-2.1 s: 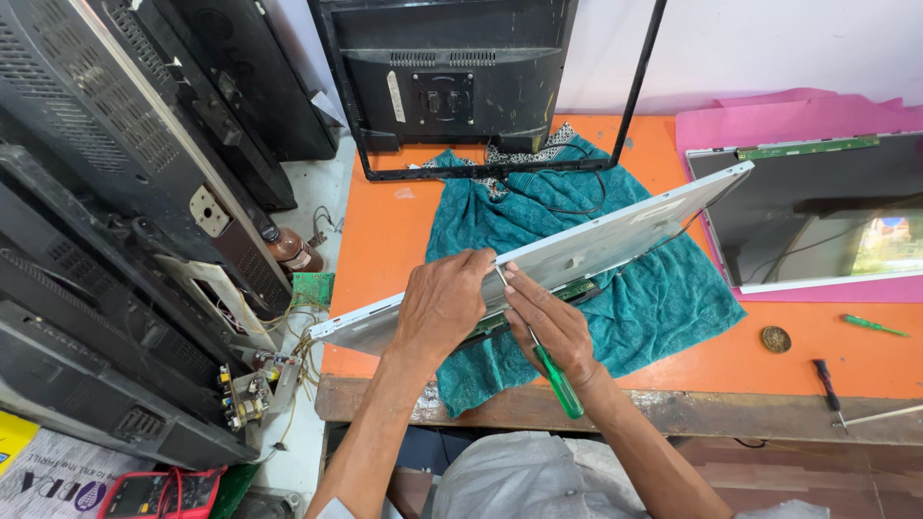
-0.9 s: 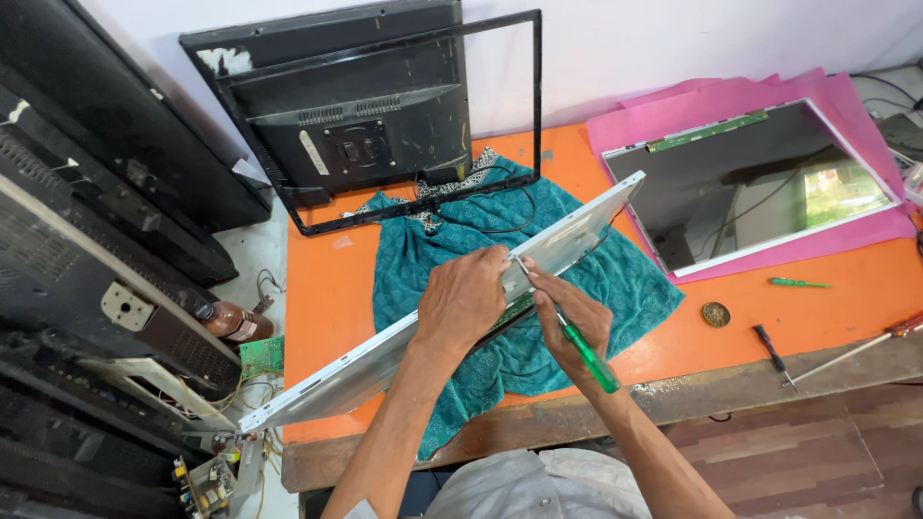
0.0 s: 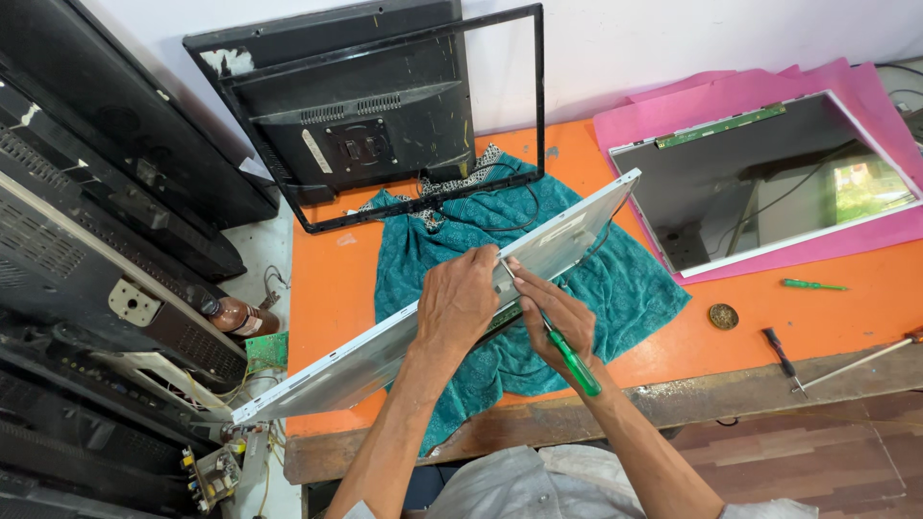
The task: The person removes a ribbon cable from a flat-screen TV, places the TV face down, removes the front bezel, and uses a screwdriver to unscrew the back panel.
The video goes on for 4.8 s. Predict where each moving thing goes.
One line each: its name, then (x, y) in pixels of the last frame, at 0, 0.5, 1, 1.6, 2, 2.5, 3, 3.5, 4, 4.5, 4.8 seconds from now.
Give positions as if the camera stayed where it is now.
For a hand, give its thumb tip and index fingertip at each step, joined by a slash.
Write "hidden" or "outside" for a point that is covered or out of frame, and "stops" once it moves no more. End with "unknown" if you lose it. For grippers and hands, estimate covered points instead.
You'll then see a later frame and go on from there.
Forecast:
silver-backed LCD panel: (454, 317) (451, 314) (455, 316) (457, 327) (460, 330) (473, 316) (483, 314) (484, 312) (495, 307) (483, 300) (478, 303)
large green-handled screwdriver: (560, 342) (561, 294) (635, 302) (625, 310) (634, 204) (707, 280) (692, 280) (683, 278) (661, 162) (693, 278) (675, 279)
left hand: (488, 284)/(489, 257) (480, 275)/(488, 255) (504, 260)/(501, 258) (550, 244)/(549, 238) (552, 241)/(554, 239) (597, 217)/(583, 219) (619, 209)/(605, 211) (612, 209)/(604, 208) (615, 215)/(612, 209) (608, 205)/(602, 207) (610, 202)/(601, 209)
right hand: (522, 293)/(518, 281) (512, 267)/(510, 259) (572, 261)/(561, 253) (586, 262)/(584, 248) (586, 213)/(584, 221) (669, 226)/(655, 214) (656, 231)/(648, 215) (646, 230)/(641, 217) (631, 184)/(628, 197) (649, 230)/(646, 214) (634, 236)/(634, 219)

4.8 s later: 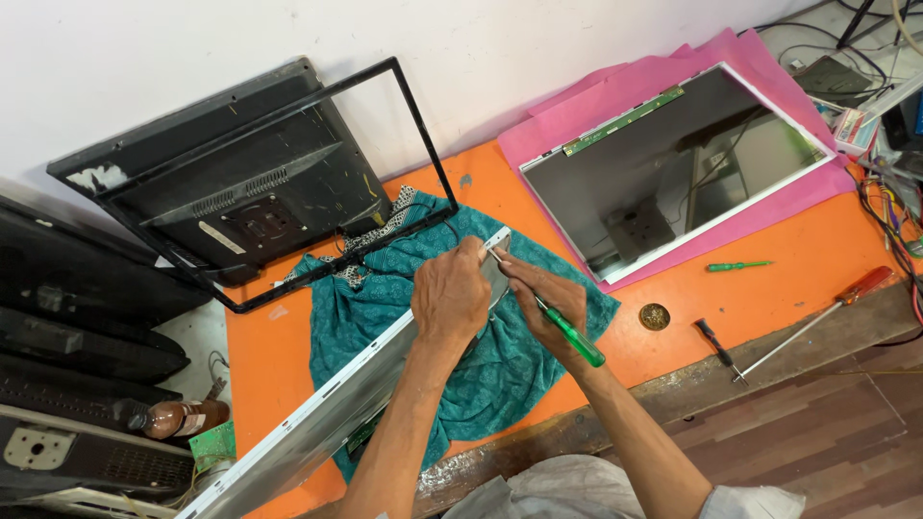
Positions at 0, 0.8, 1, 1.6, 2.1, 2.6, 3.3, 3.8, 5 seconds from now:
silver-backed LCD panel: (363, 386) (373, 389) (370, 389) (298, 423) (235, 384) (330, 348) (261, 401) (244, 370) (229, 362)
large green-handled screwdriver: (557, 319) (556, 233) (638, 255) (530, 289) (415, 177) (464, 248) (373, 295) outside outside
left hand: (480, 252)/(477, 259) (486, 258)/(484, 262) (497, 255)/(483, 268) (412, 261)/(409, 271) outside (168, 373)/(197, 340) (135, 400)/(120, 367) (116, 380)/(127, 356) (95, 370)/(116, 357)
right hand: (512, 281)/(507, 265) (517, 242)/(518, 251) (575, 232)/(548, 229) (485, 257)/(487, 266) (276, 169)/(322, 161) (359, 214)/(381, 206) (285, 261)/(281, 229) (208, 441)/(183, 440) (152, 437)/(113, 449)

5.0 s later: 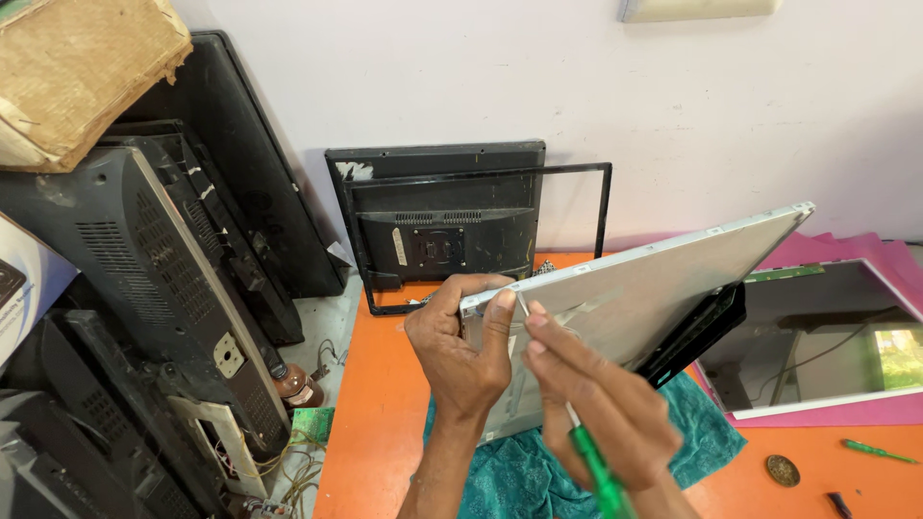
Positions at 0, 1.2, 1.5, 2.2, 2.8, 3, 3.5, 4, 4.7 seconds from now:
silver-backed LCD panel: (620, 317) (592, 344) (594, 350) (598, 353) (629, 320) (621, 327) (581, 325) (591, 332) (611, 343)
large green-handled screwdriver: (584, 440) (704, 214) (692, 250) (696, 281) (660, 433) (707, 388) (619, 422) (537, 461) (429, 447)
left hand: (509, 288)/(505, 287) (509, 326)/(502, 294) (487, 335)/(493, 297) (474, 326)/(497, 317) (475, 326)/(493, 312) (477, 325)/(494, 304) (473, 310)/(484, 283) (477, 317)/(488, 294) (481, 345)/(490, 313)
right hand: (539, 351)/(533, 345) (569, 260)/(575, 254) (570, 267)/(573, 261) (582, 272)/(587, 262) (587, 350)/(596, 352) (611, 323)/(613, 332) (541, 353)/(554, 351) (486, 377)/(506, 373) (439, 413)/(428, 377)

